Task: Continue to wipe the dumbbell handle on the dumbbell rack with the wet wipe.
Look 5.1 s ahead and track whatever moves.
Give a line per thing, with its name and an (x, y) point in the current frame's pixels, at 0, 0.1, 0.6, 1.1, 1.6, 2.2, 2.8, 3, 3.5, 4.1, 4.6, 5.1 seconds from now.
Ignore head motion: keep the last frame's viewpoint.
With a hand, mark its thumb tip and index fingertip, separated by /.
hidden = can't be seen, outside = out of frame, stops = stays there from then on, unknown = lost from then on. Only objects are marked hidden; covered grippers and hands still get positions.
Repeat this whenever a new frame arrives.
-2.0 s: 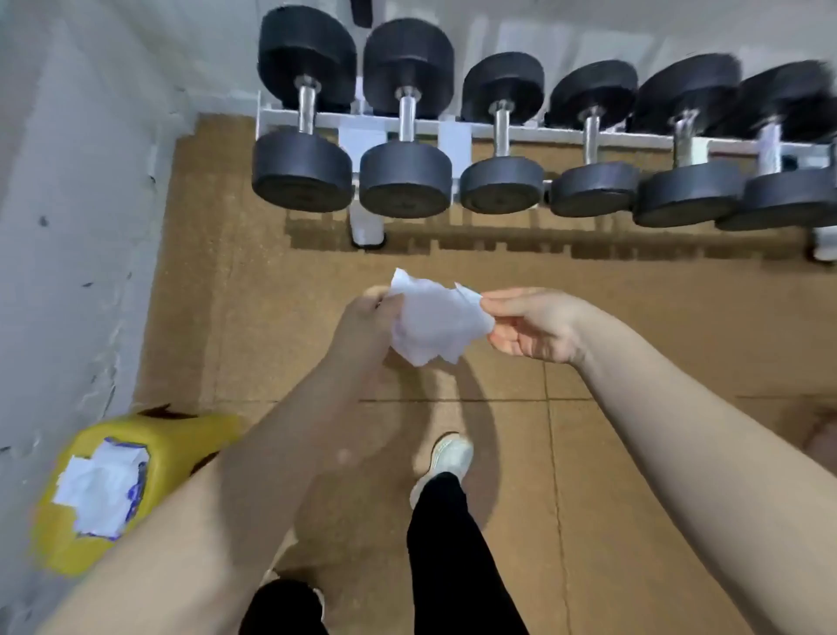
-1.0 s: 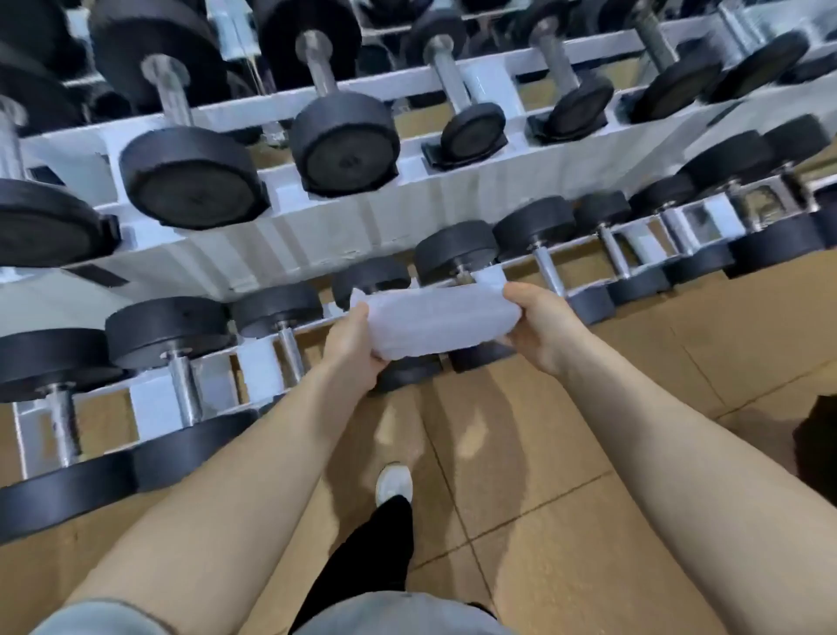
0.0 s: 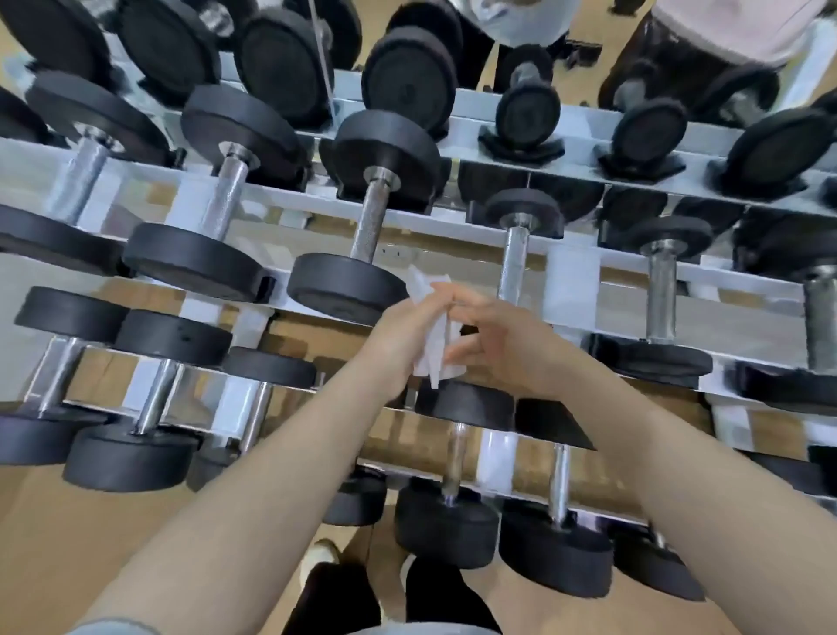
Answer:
white wet wipe: (435, 334) (441, 316) (509, 279) (521, 211) (498, 257) (507, 302) (533, 264) (527, 295) (529, 299) (536, 296) (488, 280) (493, 250)
left hand: (452, 291)/(460, 303) (452, 304)/(460, 302) (501, 271)/(517, 268) (513, 309)/(484, 292) (513, 311)/(487, 306) (513, 309)/(494, 315) (528, 322)/(510, 263) (528, 321)/(512, 262) (524, 321)/(503, 272) (522, 320)/(504, 272) (519, 321)/(477, 275) (520, 320)/(475, 269)
right hand: (451, 309)/(426, 283) (471, 278)/(449, 262) (515, 271)/(515, 268) (527, 239)/(518, 232) (532, 245)/(514, 239) (535, 315)/(513, 313) (531, 258)/(519, 261) (526, 288)/(523, 297) (529, 305)/(534, 299) (551, 297)/(522, 288) (512, 295)/(493, 295) (538, 276)/(506, 274)

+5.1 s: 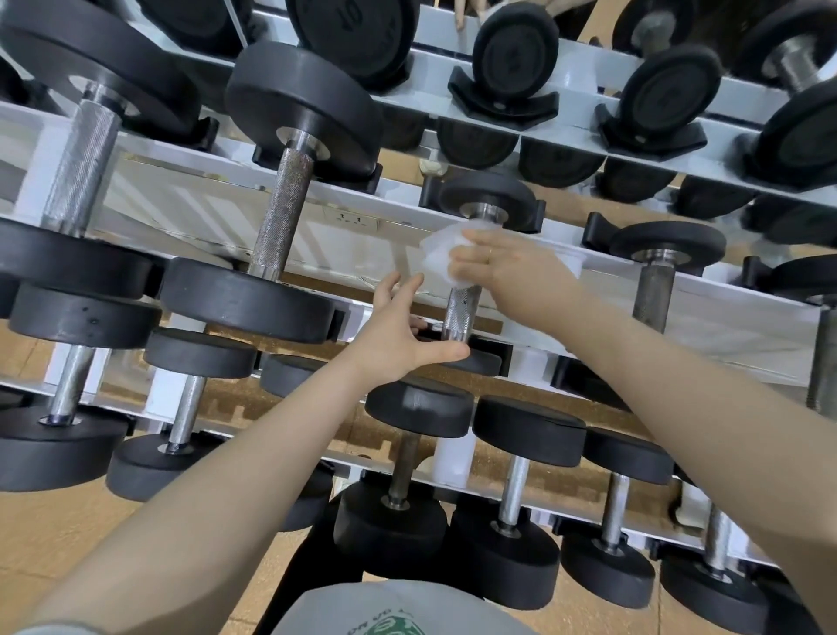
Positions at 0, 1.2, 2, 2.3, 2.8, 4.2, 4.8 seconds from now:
white wet wipe: (449, 249) (497, 249) (491, 319) (520, 360) (570, 427) (638, 288) (637, 296)
left hand: (469, 351)/(425, 272) (484, 357)/(462, 263) (486, 350)/(451, 278) (503, 340)/(485, 281) (569, 394)/(571, 390) (644, 376)/(640, 363) (646, 393)/(632, 346)
right hand: (502, 286)/(462, 281) (492, 241)/(483, 237) (492, 321)/(478, 313) (518, 334)/(509, 335) (603, 358)/(552, 357) (652, 311)/(629, 312) (653, 330)/(629, 315)

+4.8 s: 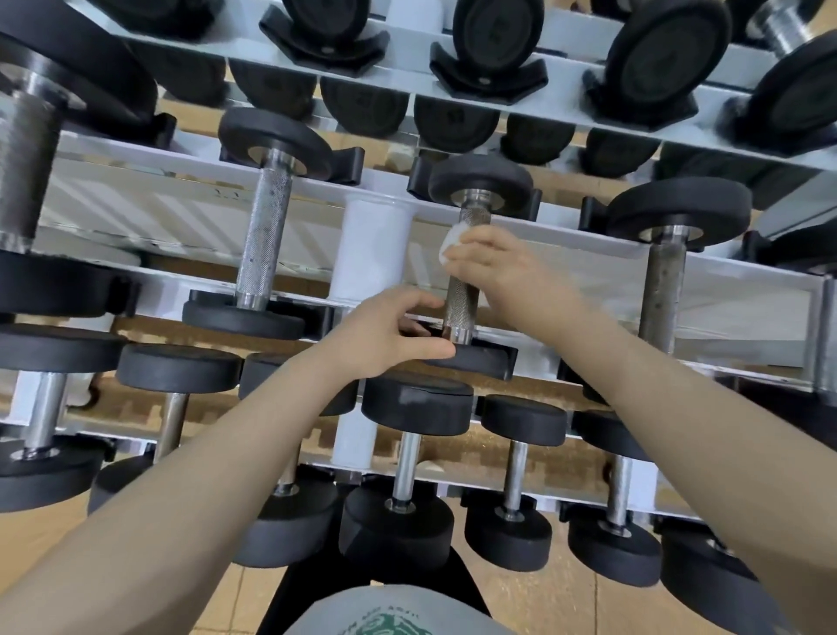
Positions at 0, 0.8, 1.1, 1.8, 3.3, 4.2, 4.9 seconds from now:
white wet wipe: (452, 244) (450, 301) (453, 215) (473, 212) (483, 287) (492, 278) (444, 297)
left hand: (454, 346)/(451, 298) (454, 348)/(446, 278) (452, 349)/(445, 281) (453, 349)/(458, 271) (462, 355)/(463, 270) (463, 355)/(450, 288) (465, 355)/(442, 298)
right hand: (473, 280)/(446, 265) (474, 321)/(442, 315) (483, 249)/(461, 238) (497, 247)/(464, 225) (473, 297)/(449, 278) (482, 274)/(485, 268) (475, 274)/(451, 284)

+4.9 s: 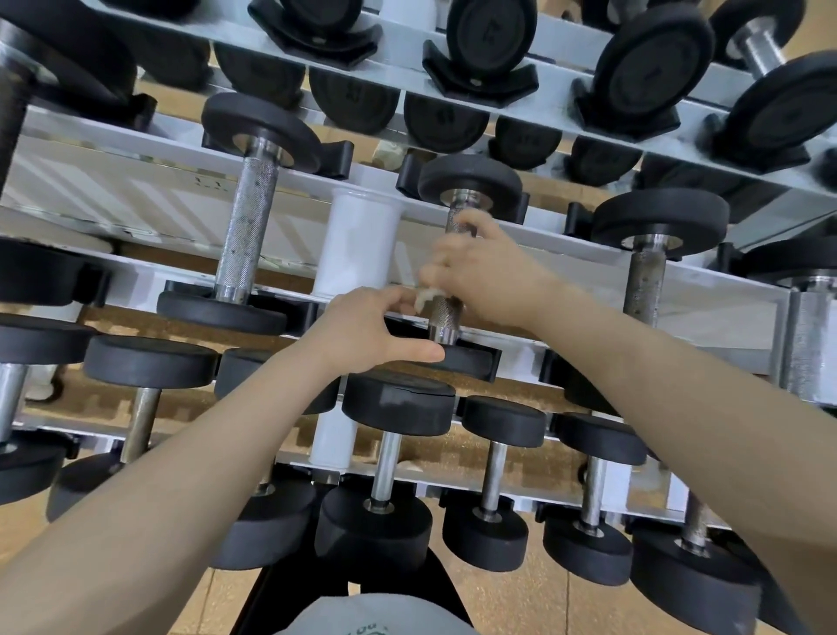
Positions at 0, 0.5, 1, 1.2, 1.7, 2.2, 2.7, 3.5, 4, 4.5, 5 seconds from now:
white wet wipe: (429, 296) (426, 333) (433, 304) (444, 295) (470, 274) (494, 253) (495, 284) (572, 311) (689, 306) (645, 273) (649, 256)
left hand: (448, 355)/(427, 297) (447, 355)/(427, 300) (446, 352)/(432, 302) (445, 350)/(431, 296) (447, 350)/(433, 301) (447, 354)/(427, 291) (452, 352)/(431, 273) (566, 292)/(583, 289) (606, 310)/(602, 289) (641, 357)/(635, 321) (651, 367)/(636, 326)
right hand: (460, 275)/(436, 284) (452, 312)/(437, 315) (447, 286)/(437, 292) (442, 291)/(439, 295) (442, 309)/(430, 315) (500, 254)/(489, 234) (510, 291)/(488, 285) (583, 317)/(566, 317) (731, 305)/(695, 281) (664, 285)/(646, 264) (686, 268)/(647, 253)

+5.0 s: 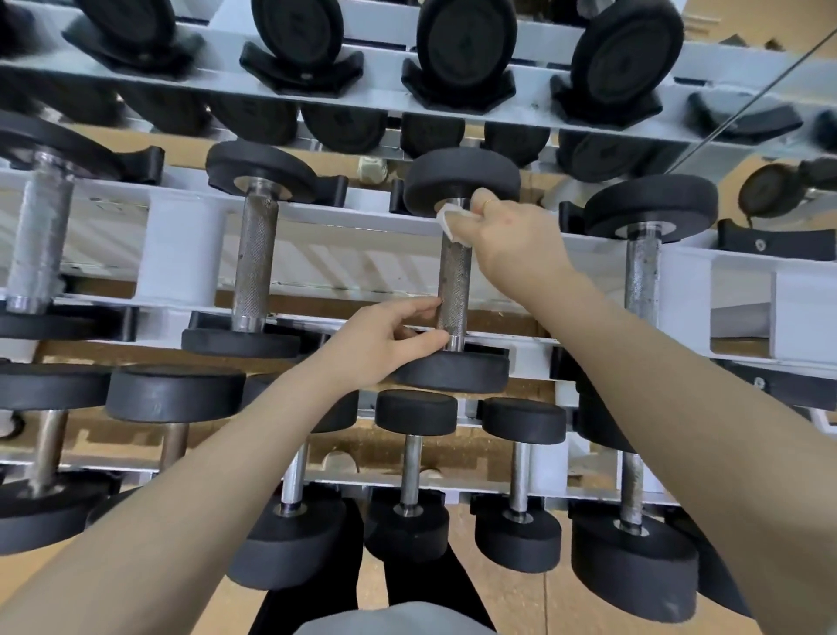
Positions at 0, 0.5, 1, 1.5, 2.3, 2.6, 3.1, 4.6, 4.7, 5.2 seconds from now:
white wet wipe: (451, 223) (457, 234) (453, 300) (453, 326) (429, 246) (427, 319) (430, 321) (496, 246) (481, 234) (477, 262)
left hand: (446, 335)/(447, 296) (445, 336)/(434, 286) (451, 335)/(408, 254) (448, 334)/(418, 253) (428, 353)/(403, 276) (430, 357)/(411, 275) (429, 359)/(420, 304) (472, 359)/(464, 279) stops
right hand: (481, 230)/(457, 221) (491, 247)/(454, 227) (474, 293)/(431, 280) (482, 333)/(437, 330) (458, 242)/(444, 243) (446, 307)/(424, 315) (449, 317)/(429, 325) (505, 254)/(488, 252) (492, 249)/(491, 244) (483, 251)/(477, 254)

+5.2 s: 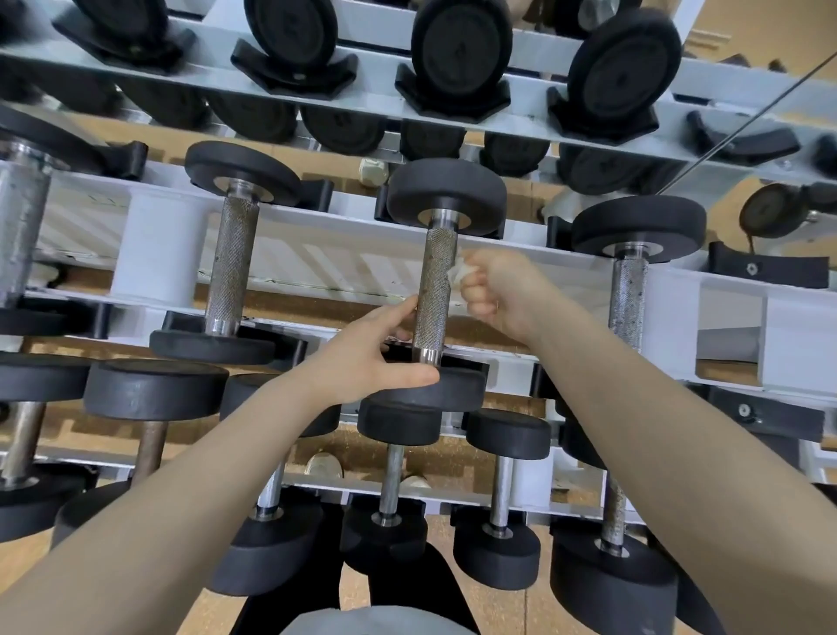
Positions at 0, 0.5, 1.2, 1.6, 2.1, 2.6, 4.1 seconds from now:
white wet wipe: (458, 275) (456, 324) (455, 280) (419, 291) (413, 307) (451, 339) (427, 337)
left hand: (439, 374)/(436, 289) (439, 373)/(440, 290) (440, 376)/(430, 289) (437, 375)/(430, 285) (440, 379)/(419, 290) (444, 374)/(401, 278) (435, 373)/(392, 279)
right hand: (466, 264)/(457, 267) (458, 313)/(438, 314) (454, 288)/(427, 260) (475, 239)/(417, 282) (471, 255)/(418, 298) (472, 264)/(420, 327) (437, 350)/(414, 339)

